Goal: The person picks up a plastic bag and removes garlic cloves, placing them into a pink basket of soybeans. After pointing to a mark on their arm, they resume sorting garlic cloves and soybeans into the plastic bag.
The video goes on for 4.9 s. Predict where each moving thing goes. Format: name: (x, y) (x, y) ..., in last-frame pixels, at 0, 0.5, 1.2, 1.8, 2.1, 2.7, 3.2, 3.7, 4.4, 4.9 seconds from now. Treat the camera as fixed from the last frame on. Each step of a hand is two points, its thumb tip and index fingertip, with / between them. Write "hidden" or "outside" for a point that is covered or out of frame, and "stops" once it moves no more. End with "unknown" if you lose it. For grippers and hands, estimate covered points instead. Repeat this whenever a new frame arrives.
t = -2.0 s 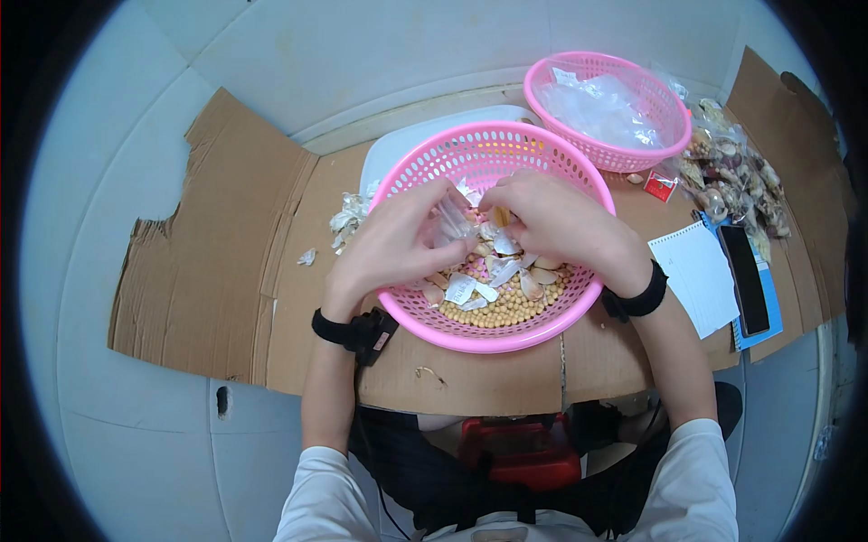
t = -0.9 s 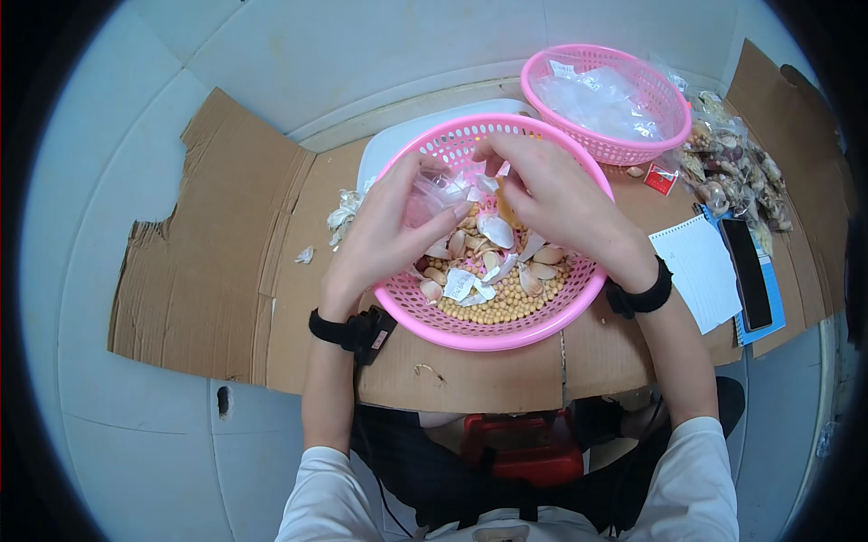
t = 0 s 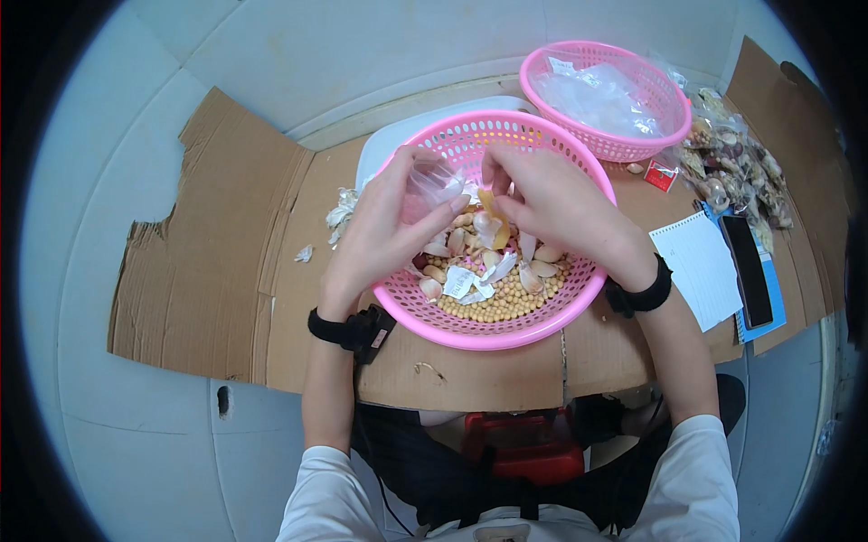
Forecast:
small clear plastic zip bag: (431, 188) (433, 185) (443, 188) (436, 190) (433, 207) (449, 163) (454, 150) (450, 166) (443, 178) (449, 178)
long yellowish dried strip: (492, 214) (479, 159) (452, 170) (462, 184) (448, 177) (466, 172) (466, 169) (462, 180) (453, 191) (461, 193)
left hand: (465, 205)/(437, 162) (462, 205)/(441, 159) (462, 214)/(451, 148) (460, 192)/(460, 160) (436, 175)/(455, 170) (467, 213)/(444, 138) (460, 212)/(448, 151) (457, 216)/(449, 166) (453, 213)/(450, 165) (442, 205)/(455, 164)
right hand: (498, 195)/(495, 182) (480, 156)/(498, 143) (486, 168)/(480, 153) (485, 192)/(490, 178) (484, 183)/(468, 168) (491, 149)/(505, 140) (493, 132)/(512, 124) (493, 152)/(495, 136) (482, 187)/(468, 165) (483, 167)/(469, 150)

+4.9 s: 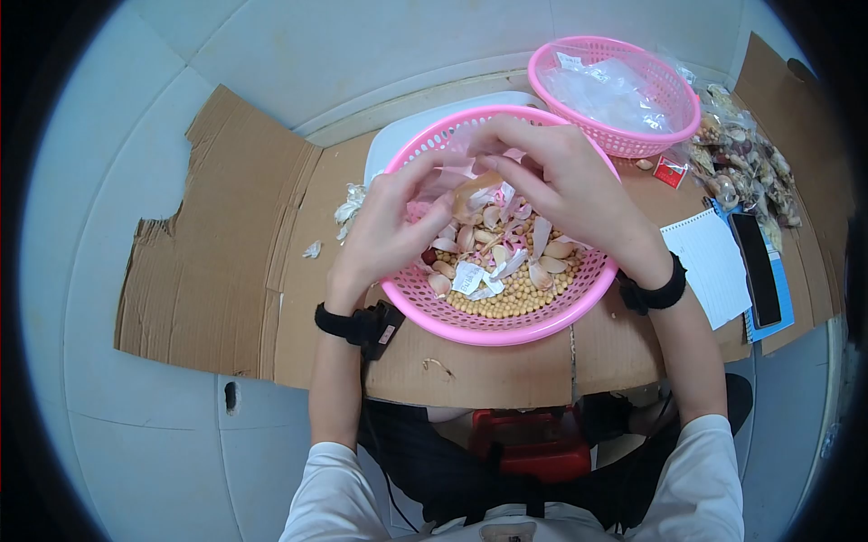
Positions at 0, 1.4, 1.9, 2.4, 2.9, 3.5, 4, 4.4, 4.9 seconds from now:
small clear plastic zip bag: (458, 173) (457, 160) (454, 174) (461, 161) (460, 147) (451, 169) (451, 160) (450, 153) (470, 121)
long yellowish dried strip: (471, 188) (463, 151) (464, 179) (469, 163) (463, 178) (456, 197) (458, 190) (464, 187) (480, 141)
left hand: (451, 200)/(464, 159) (438, 180)/(437, 157) (446, 194)/(451, 164) (442, 180)/(446, 151) (445, 172)/(440, 145) (425, 156)/(434, 163) (413, 149)/(424, 147) (431, 165)/(425, 149) (418, 152)/(405, 120)
right hand: (492, 162)/(478, 144) (490, 143)/(481, 150) (486, 153)/(471, 157) (491, 167)/(481, 152) (507, 134)/(494, 135) (484, 187)/(472, 169) (491, 162)/(475, 136) (500, 147)/(484, 134) (533, 105)/(518, 108)

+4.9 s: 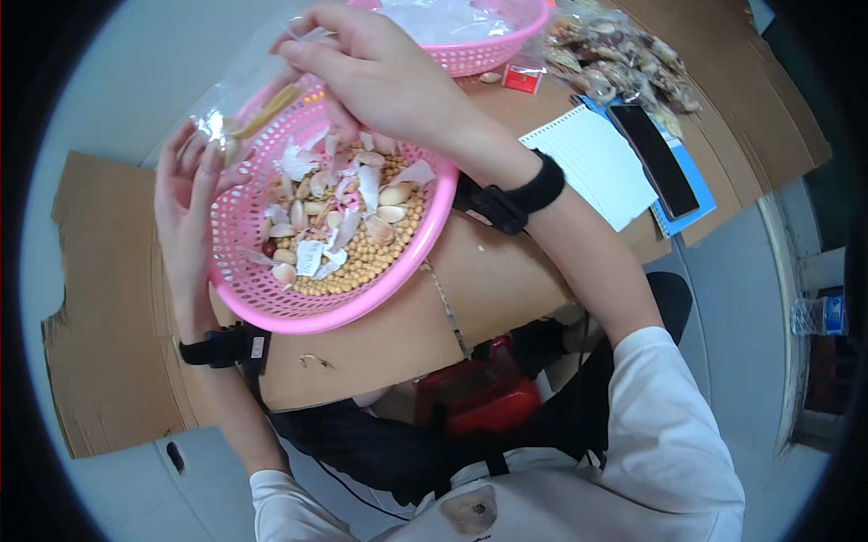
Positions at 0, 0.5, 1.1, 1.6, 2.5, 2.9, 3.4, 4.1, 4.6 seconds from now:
small clear plastic zip bag: (251, 95) (243, 72) (261, 51) (252, 58) (254, 148) (257, 157) (260, 148) (235, 169) (226, 183)
long yellowish dried strip: (267, 111) (256, 71) (265, 53) (263, 59) (276, 165) (278, 182) (278, 170) (234, 190) (236, 211)
left hand: (214, 150)/(204, 120) (196, 145)/(209, 110) (198, 143)/(215, 110) unknown
right hand: (294, 49)/(292, 59) (313, 20)/(294, 43) (328, 9)/(295, 27) (321, 15)/(294, 36) (277, 68)/(272, 77) (249, 133)/(245, 117) (267, 122)/(276, 113) (258, 90)/(252, 90) (343, 192)/(329, 181)

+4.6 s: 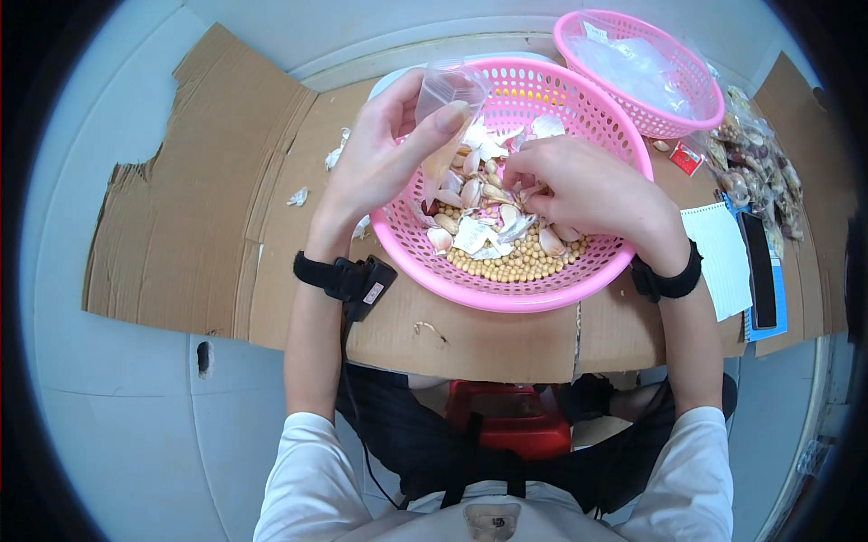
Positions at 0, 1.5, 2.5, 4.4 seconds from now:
right hand: (528, 192)/(517, 176) (549, 133)/(543, 122) (550, 178)/(546, 167) (534, 177)/(530, 181)

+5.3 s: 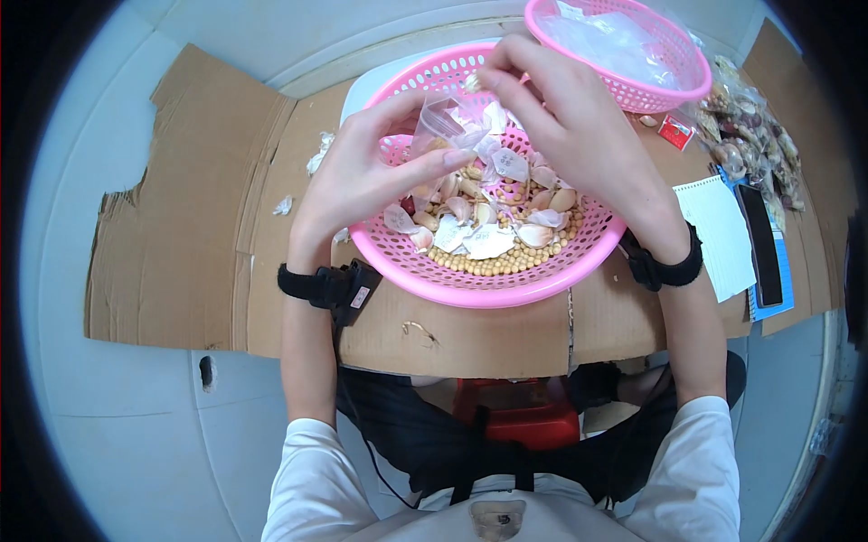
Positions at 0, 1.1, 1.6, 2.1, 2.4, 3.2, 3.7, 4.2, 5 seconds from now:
small clear plastic zip bag: (437, 142) (408, 129) (409, 132) (443, 152) (444, 164) (425, 125) (396, 115) (403, 100) (385, 114)
long yellowish dried strip: hidden (401, 149) (404, 155) (436, 181) (443, 179) (415, 132) hidden hidden (370, 135)
left hand: (461, 157)/(447, 102) (413, 90)/(424, 80) (414, 93)/(423, 75) (457, 133)/(455, 101) (458, 149)/(456, 105) (441, 136)/(422, 74) (398, 106)/(383, 58) (423, 118)/(409, 65) (409, 121)/(400, 74)
right hand: (491, 81)/(496, 77) (515, 194)/(511, 188) (524, 195)/(511, 194) (482, 92)/(487, 76) (470, 109)/(473, 100) (469, 119)/(476, 139) (482, 140)/(483, 138) (503, 234)/(495, 219) (475, 200)/(477, 201)

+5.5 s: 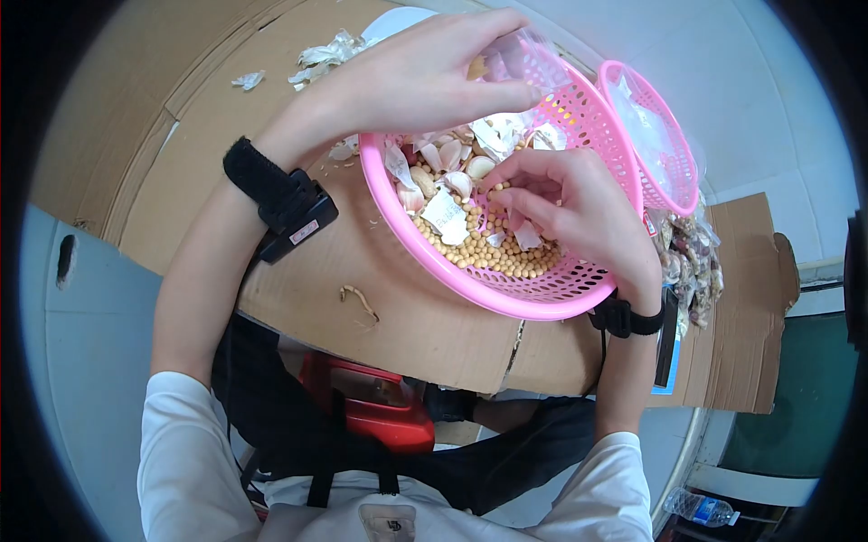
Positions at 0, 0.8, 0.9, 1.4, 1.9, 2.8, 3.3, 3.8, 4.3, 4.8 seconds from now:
small clear plastic zip bag: (513, 65) (512, 66) (512, 67) (513, 66) (514, 66) (511, 107) (510, 69) stops
long yellowish dried strip: (477, 66) (477, 69) (477, 69) (479, 70) (479, 72) (486, 105) (479, 73) stops
pinch of soybeans: (498, 188) (493, 193) (493, 195) (495, 208) (498, 163) hidden hidden hidden hidden hidden
left hand: (555, 93)/(537, 47) (547, 92)/(525, 50) (542, 91)/(520, 50) (542, 97)/(524, 49) (548, 99)/(531, 48) (525, 133)/(535, 72) (551, 88)/(515, 70) (558, 89)/(524, 69) (555, 90)/(517, 70) (545, 92)/(511, 74)
right hand: (509, 195)/(497, 194) (512, 190)/(502, 188) (510, 197)/(501, 195) (504, 213)/(497, 205) (502, 177)/(510, 184) (576, 102)/(562, 100) (502, 223)/(503, 216) (509, 214)/(503, 207) (515, 199)/(496, 195) (508, 228)/(489, 227)

